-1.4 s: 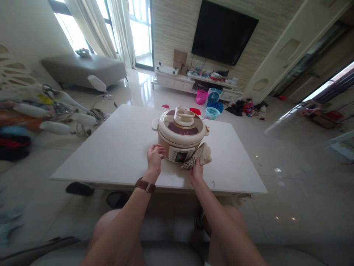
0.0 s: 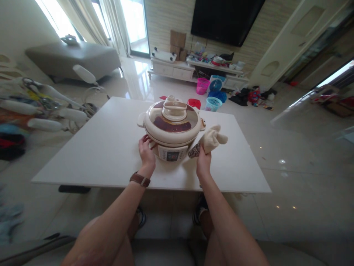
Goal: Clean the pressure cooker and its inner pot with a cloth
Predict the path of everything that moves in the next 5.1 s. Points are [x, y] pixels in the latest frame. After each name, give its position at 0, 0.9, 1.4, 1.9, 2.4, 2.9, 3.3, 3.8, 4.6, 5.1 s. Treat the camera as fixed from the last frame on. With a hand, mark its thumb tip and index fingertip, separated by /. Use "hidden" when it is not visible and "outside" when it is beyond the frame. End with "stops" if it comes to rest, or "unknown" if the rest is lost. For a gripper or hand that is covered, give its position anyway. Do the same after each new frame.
beige patterned cloth: [210, 140] [199, 147] [199, 148] [205, 135] [190, 125] [173, 141] [175, 156] [172, 160] [202, 153] [212, 145]
right hand: [201, 143]/[201, 141] [192, 148]/[193, 145] [193, 149]/[193, 147] [190, 145]/[192, 139] [181, 140]/[183, 128] [167, 162]/[163, 154] [174, 171]/[168, 167] [171, 175]/[166, 170] [202, 162]/[198, 155] [216, 143]/[217, 142]

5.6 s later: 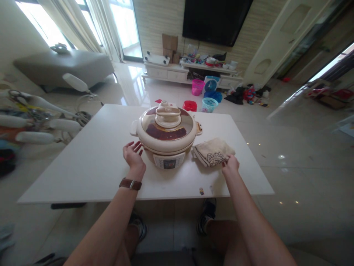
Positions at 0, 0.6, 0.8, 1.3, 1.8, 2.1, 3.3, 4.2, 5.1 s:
cream and maroon pressure cooker: [166, 136] [166, 136] [167, 135] [168, 137] [170, 137] [170, 137] [180, 132] [174, 132] [178, 133]
beige patterned cloth: [215, 151] [223, 153] stops
left hand: [134, 146]/[134, 144] [150, 153]/[140, 149] [164, 157]/[147, 150] [180, 163]/[149, 150] [179, 163]/[149, 150] [179, 163]/[150, 150] [174, 155]/[154, 133] [153, 147]/[139, 139] [153, 143]/[148, 142]

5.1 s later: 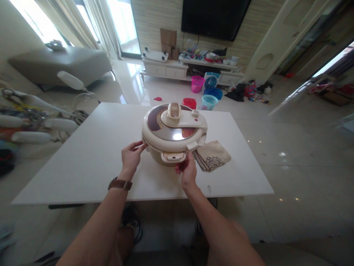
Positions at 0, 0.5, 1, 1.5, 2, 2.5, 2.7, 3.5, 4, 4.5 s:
beige patterned cloth: [212, 156] [212, 156] [212, 155] [219, 163] [210, 169] [133, 170] [106, 152] [150, 129] [133, 140] hidden
left hand: [148, 144]/[144, 142] [148, 142]/[143, 142] [147, 146]/[144, 148] [194, 168]/[202, 176] [200, 167]/[206, 166] [135, 160]/[132, 160] [122, 146]/[117, 144] [166, 144]/[161, 127] [138, 137]/[138, 133] unknown

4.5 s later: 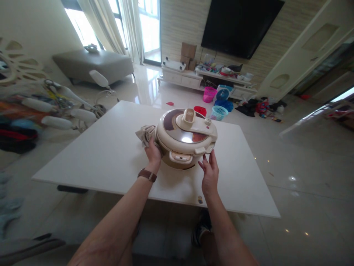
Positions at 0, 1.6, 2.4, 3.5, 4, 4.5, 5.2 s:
beige patterned cloth: hidden [165, 142] [160, 138] [162, 161] [155, 151] [176, 169] [160, 159]
right hand: [204, 159]/[212, 148] [199, 160]/[212, 148] stops

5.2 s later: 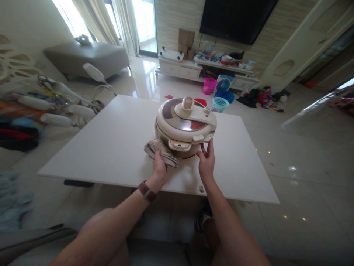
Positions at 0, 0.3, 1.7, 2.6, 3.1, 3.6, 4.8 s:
beige patterned cloth: [160, 152] [158, 142] [150, 126] [174, 161] [156, 146] [167, 125] [153, 138]
left hand: [157, 147]/[161, 145] [167, 150]/[168, 147] [155, 131]/[156, 127] [179, 161]/[182, 162] [155, 143]/[160, 139] [177, 145]/[178, 132] [155, 136]/[155, 132]

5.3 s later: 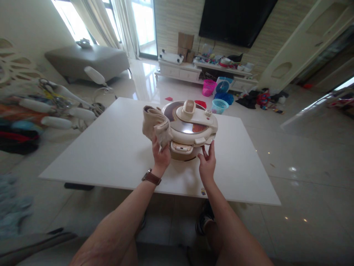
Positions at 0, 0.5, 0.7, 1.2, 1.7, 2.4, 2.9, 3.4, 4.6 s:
beige patterned cloth: [157, 134] [161, 125] [152, 132] [130, 134] [174, 152] [210, 136] [199, 130] [210, 144] [211, 143]
right hand: [199, 154]/[214, 140] [199, 154]/[213, 140] [199, 155]/[213, 140] [201, 156]/[201, 155] [192, 160]/[180, 156] [200, 146]/[203, 139] [190, 147]/[191, 132] [200, 152]/[204, 146] [200, 149]/[203, 145]

